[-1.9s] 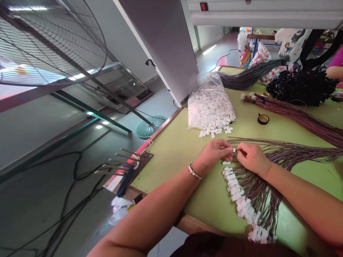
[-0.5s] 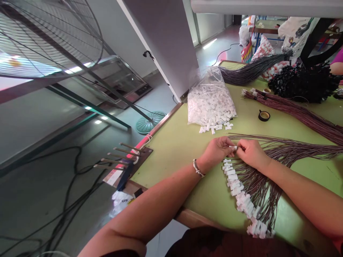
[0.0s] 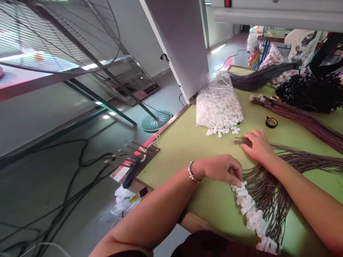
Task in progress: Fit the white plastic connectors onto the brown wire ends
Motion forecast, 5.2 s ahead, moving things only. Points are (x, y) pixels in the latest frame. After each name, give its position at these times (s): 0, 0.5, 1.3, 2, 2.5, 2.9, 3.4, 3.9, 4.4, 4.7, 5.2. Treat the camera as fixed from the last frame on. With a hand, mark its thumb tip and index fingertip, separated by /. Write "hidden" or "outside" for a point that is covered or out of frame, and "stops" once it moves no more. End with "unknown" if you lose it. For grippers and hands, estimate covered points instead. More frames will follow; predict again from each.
white plastic connector: (243, 183) (235, 163) (235, 163) (235, 163) (235, 163) (235, 163) (235, 163) (235, 163) (235, 163) hidden hidden
white plastic connector: hidden (221, 132) (236, 146) (234, 144) (236, 145) (238, 145) (239, 146) (241, 148) (241, 150) (236, 166) (233, 164)
left hand: (240, 178)/(238, 176) (221, 135)/(221, 131) (238, 146)/(234, 147) (235, 145)/(233, 141) (238, 147)/(235, 144) (242, 146)/(239, 143) (240, 146)/(234, 146) (245, 149)/(237, 148) (244, 150)/(236, 149) (236, 163)/(235, 164) (219, 137)/(225, 136)
right hand: (244, 143)/(245, 141) (244, 143)/(244, 143) (244, 147)/(242, 148) (246, 144)/(251, 149) (247, 147)/(251, 151) (246, 146)/(250, 150) (245, 149)/(247, 154) (244, 151)/(246, 155) (244, 151)/(248, 155) (244, 142)/(243, 144) (245, 145)/(246, 149)

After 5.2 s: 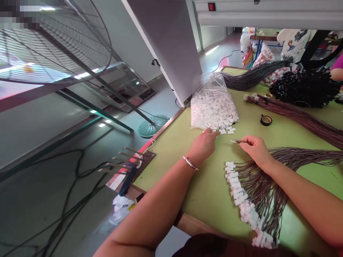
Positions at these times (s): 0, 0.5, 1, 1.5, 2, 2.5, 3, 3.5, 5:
white plastic connector: hidden (233, 151) (233, 151) (229, 144) (230, 143) (230, 145) (232, 147) (235, 148) (236, 149)
left hand: (215, 138)/(221, 136) (235, 147)/(231, 147) (235, 149)/(233, 149) (230, 141)/(230, 143) (233, 146)/(230, 143) (234, 147)/(231, 145) (236, 149)/(232, 147) (236, 150)/(235, 150) (240, 150)/(235, 150)

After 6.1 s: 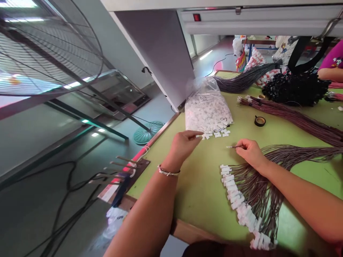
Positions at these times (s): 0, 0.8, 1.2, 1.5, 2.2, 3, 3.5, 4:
white plastic connector: (199, 136) (224, 148) (225, 148) (225, 148) (227, 148) (229, 151) (227, 152) (231, 152)
left hand: (203, 139)/(205, 135) (225, 146)/(224, 147) (226, 145)/(223, 148) (226, 146)/(223, 148) (231, 150)/(229, 148) (235, 154)/(231, 152) (230, 154)/(228, 152) (232, 155)/(232, 153)

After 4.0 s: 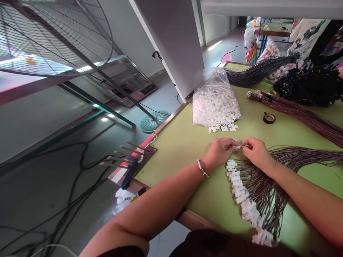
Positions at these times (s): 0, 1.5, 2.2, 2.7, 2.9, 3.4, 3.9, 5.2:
left hand: (238, 150)/(238, 149) (241, 148)/(238, 145) (241, 148)/(236, 145) (239, 148)/(236, 145) (239, 149)/(237, 148) (240, 148)/(237, 146) (238, 149)/(238, 148) (241, 144)/(239, 141)

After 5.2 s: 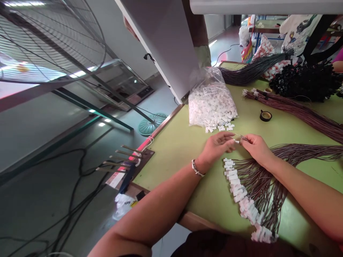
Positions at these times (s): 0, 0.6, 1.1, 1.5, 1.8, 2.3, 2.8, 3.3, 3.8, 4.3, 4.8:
white plastic connector: (237, 141) (236, 144) (237, 143) (237, 143) (237, 142) (234, 152) (228, 156) stops
white plastic connector: hidden hidden hidden hidden hidden hidden (207, 128) (216, 134) (230, 143) stops
small bunch of brown wires: (245, 139) (245, 141) (245, 140) (245, 140) (245, 139) (247, 135) (243, 138) (244, 141) (242, 144) stops
left hand: (237, 143)/(236, 140) (239, 145)/(234, 144) (238, 144)/(234, 144) (239, 144)/(235, 144) (238, 144)/(234, 144) (236, 155)/(236, 154) (209, 131)/(206, 129) (215, 135)/(215, 135) (231, 140)/(230, 143) (237, 148)/(232, 145) (237, 147)/(233, 144)

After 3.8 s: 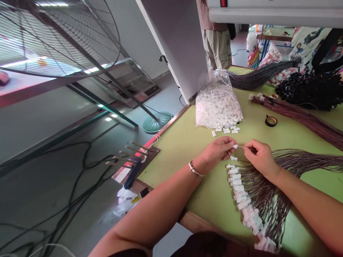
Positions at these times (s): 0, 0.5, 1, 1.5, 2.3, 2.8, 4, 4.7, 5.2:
white plastic connector: (235, 146) (236, 148) (236, 148) (236, 148) (238, 151) (237, 147) (238, 147) (231, 162) (231, 162)
white plastic connector: (214, 133) (214, 133) (214, 133) (214, 133) (214, 133) (214, 133) (214, 133) (212, 131) (227, 140)
small bunch of brown wires: (248, 148) (247, 149) (248, 148) (248, 149) (247, 151) (245, 150) (247, 148) (245, 142) (246, 145)
left hand: (237, 143)/(235, 146) (242, 151)/(237, 148) (243, 151)/(238, 148) (243, 150)/(238, 148) (243, 152)/(240, 152) (239, 148)/(237, 148) (243, 149)/(239, 149) (216, 132)/(212, 132) (228, 140)/(228, 136)
right hand: (245, 150)/(245, 153) (244, 150)/(242, 153) (245, 150)/(243, 153) (246, 151)/(244, 153) (244, 153)/(244, 154) (244, 150)/(245, 154) (244, 151)/(245, 155) (244, 143)/(240, 144) (243, 146)/(243, 152)

